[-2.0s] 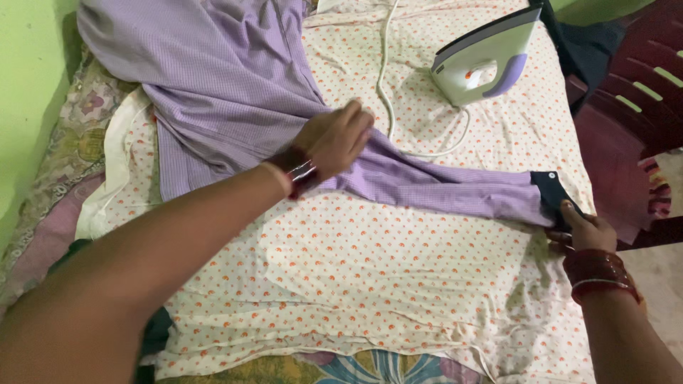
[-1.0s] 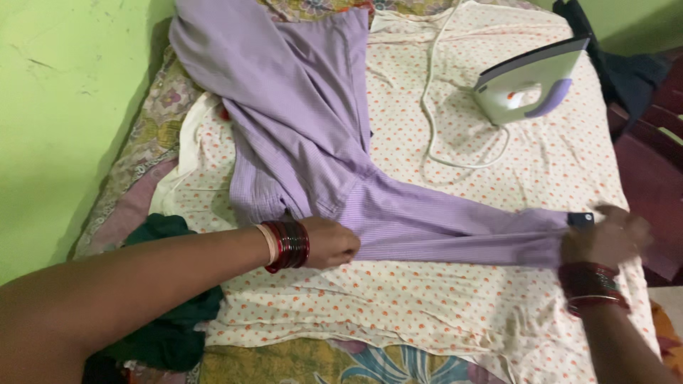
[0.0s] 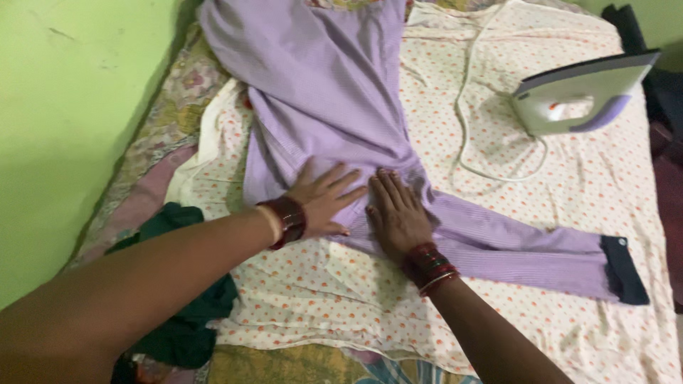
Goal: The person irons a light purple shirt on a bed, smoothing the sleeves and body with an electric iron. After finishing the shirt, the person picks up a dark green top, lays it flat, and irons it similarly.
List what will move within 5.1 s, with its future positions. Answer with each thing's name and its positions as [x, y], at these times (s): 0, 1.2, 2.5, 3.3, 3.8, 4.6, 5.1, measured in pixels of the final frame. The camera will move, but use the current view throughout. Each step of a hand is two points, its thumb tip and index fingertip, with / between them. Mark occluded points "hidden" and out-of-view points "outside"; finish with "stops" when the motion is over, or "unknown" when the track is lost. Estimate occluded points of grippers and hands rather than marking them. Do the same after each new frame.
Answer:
light purple shirt: [341, 139] [367, 128] [361, 133] [346, 149] [308, 131] [331, 140] [333, 138]
white and purple electric iron: [578, 98] [578, 98] [578, 98] [564, 147] [346, 194] [466, 251] [567, 233]
left hand: [348, 234]/[368, 183] [453, 174]/[451, 170] [447, 246]/[455, 178] [338, 169]/[345, 166] [299, 213]/[281, 185] [281, 209]/[278, 199] [436, 198]/[427, 188]
right hand: [375, 206]/[380, 176] [633, 247]/[662, 259] [568, 196]/[602, 178] [571, 144]/[600, 131] [319, 186]/[341, 164] [450, 216]/[459, 218] [663, 175]/[600, 220]

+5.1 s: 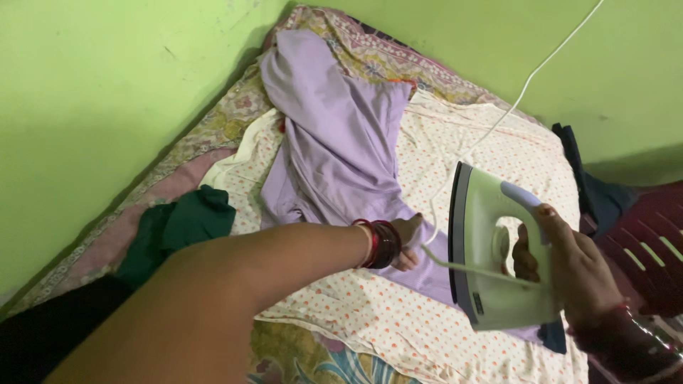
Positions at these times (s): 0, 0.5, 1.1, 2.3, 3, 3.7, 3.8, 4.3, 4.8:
white and purple electric iron: [499, 251] [442, 291] [391, 227] [367, 248] [460, 297] [482, 266] [502, 280] [480, 310] [544, 319]
left hand: [417, 238]/[411, 231] [340, 171]/[335, 166] [315, 227]/[300, 212] [310, 222]/[304, 215] [344, 215]/[339, 211] [352, 232]/[353, 216] [353, 231]/[353, 215] [412, 237]/[408, 240] [463, 268]/[462, 241]
right hand: [548, 216]/[519, 246] [439, 263]/[440, 276] [384, 208]/[397, 221] [352, 229]/[371, 236] [457, 286]/[469, 277] [477, 238]/[495, 255] [497, 250]/[514, 267] [476, 291]/[492, 302] [547, 298]/[556, 322]

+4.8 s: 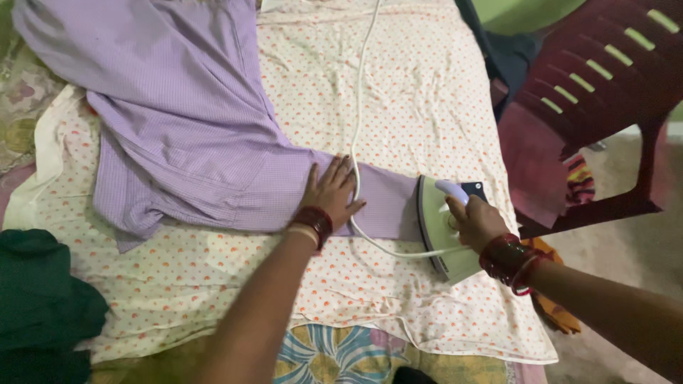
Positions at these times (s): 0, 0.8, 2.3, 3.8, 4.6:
light purple shirt: [203, 133] [203, 133] [203, 133] [143, 148] [215, 148]
white and purple electric iron: [448, 226] [467, 269] [443, 104] [448, 112] [448, 112]
left hand: [361, 203]/[355, 172] [349, 204]/[353, 177] [364, 228]/[353, 187] [45, 97]/[38, 92] [221, 141]/[207, 102]
right hand: [449, 201]/[464, 219] [472, 256]/[480, 238] [441, 121]/[447, 124] [426, 235]/[420, 233] [457, 223]/[448, 211]

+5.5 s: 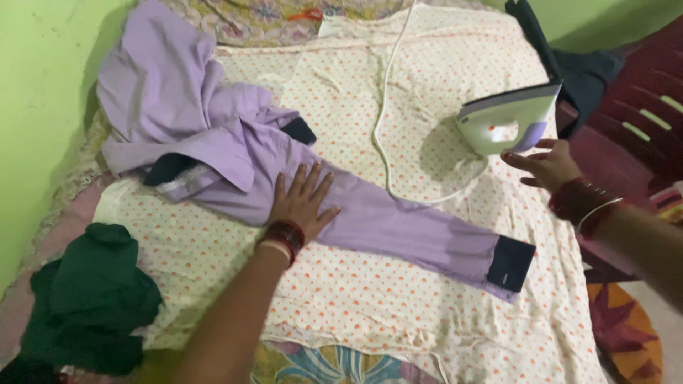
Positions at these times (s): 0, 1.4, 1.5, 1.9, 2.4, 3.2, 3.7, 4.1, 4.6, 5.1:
light purple shirt: [256, 155] [232, 149] [226, 146] [250, 165] stops
white and purple electric iron: [507, 124] [259, 170] [254, 163] [298, 204] [271, 161] [395, 134] [504, 103] [520, 202] [370, 236] [431, 274]
left hand: [340, 206]/[330, 171] [211, 180]/[210, 168] [208, 177]/[205, 165] [221, 174]/[210, 153] [218, 180]/[209, 149] [303, 221]/[290, 180] [418, 210]/[390, 163] [337, 173]/[336, 173] [263, 192]/[277, 189] [278, 194]/[282, 193]
right hand: [508, 154]/[535, 146] [228, 145]/[252, 143] [226, 137]/[250, 133] [277, 182]/[302, 175] [241, 134]/[266, 125] [392, 103]/[395, 113] [541, 61]/[525, 81] [513, 171]/[522, 186] [348, 226]/[369, 213] [411, 264]/[428, 252]

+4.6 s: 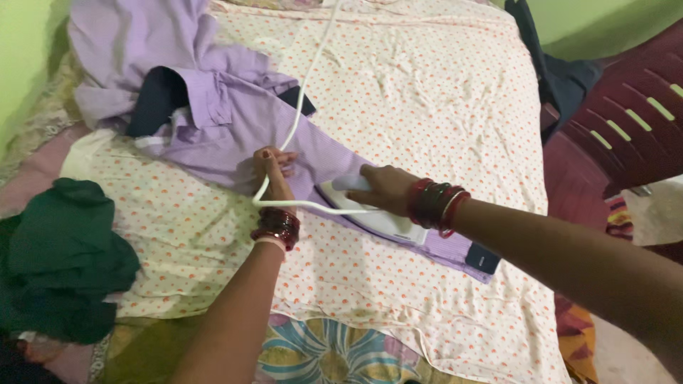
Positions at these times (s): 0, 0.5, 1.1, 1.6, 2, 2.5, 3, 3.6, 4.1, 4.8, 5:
white and purple electric iron: [371, 208] [420, 252] [434, 262] [427, 193] [451, 207] [507, 242] [516, 235] [506, 227] [536, 175] [553, 81] [570, 98]
left hand: [266, 151]/[278, 151] [282, 155]/[283, 156] [286, 153]/[281, 131] [346, 160]/[343, 138] [350, 171]/[355, 155] [362, 177]/[361, 155] [376, 189]/[380, 161] [393, 204]/[393, 174] [389, 198]/[385, 171] [380, 190]/[375, 158] [385, 198]/[380, 164]
right hand: [352, 196]/[371, 186] [410, 239]/[425, 230] [406, 236]/[424, 226] [401, 180]/[423, 177] [439, 198]/[459, 197] [511, 209]/[511, 232] [508, 200]/[513, 228] [508, 203]/[514, 233] [510, 159]/[518, 178] [511, 124]/[528, 116] [507, 140]/[520, 141]

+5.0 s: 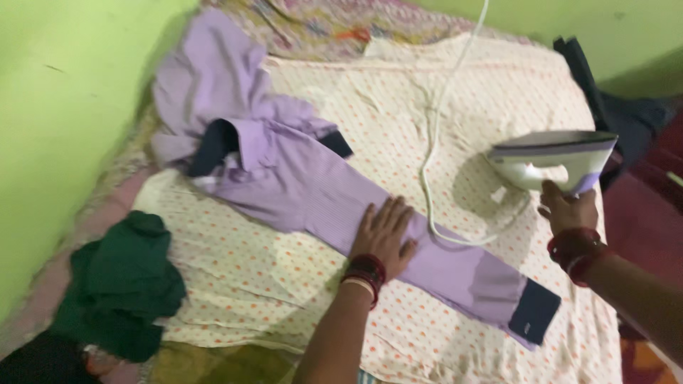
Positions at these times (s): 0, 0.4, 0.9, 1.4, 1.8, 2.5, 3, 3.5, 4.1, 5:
light purple shirt: [283, 165] [283, 165] [290, 171] [281, 167] [283, 160] [325, 147] [324, 65] outside [246, 119] outside
white and purple electric iron: [553, 163] [527, 187] stops
left hand: [412, 241]/[408, 206] [365, 230]/[363, 219] [223, 145]/[219, 122] [244, 118]/[243, 118] [234, 149]/[234, 144] [257, 13]/outside outside unknown
right hand: [548, 184]/[566, 185] [527, 190]/[580, 214] [385, 176]/[384, 171] [312, 160]/[312, 143] [306, 169]/[304, 163] outside outside unknown

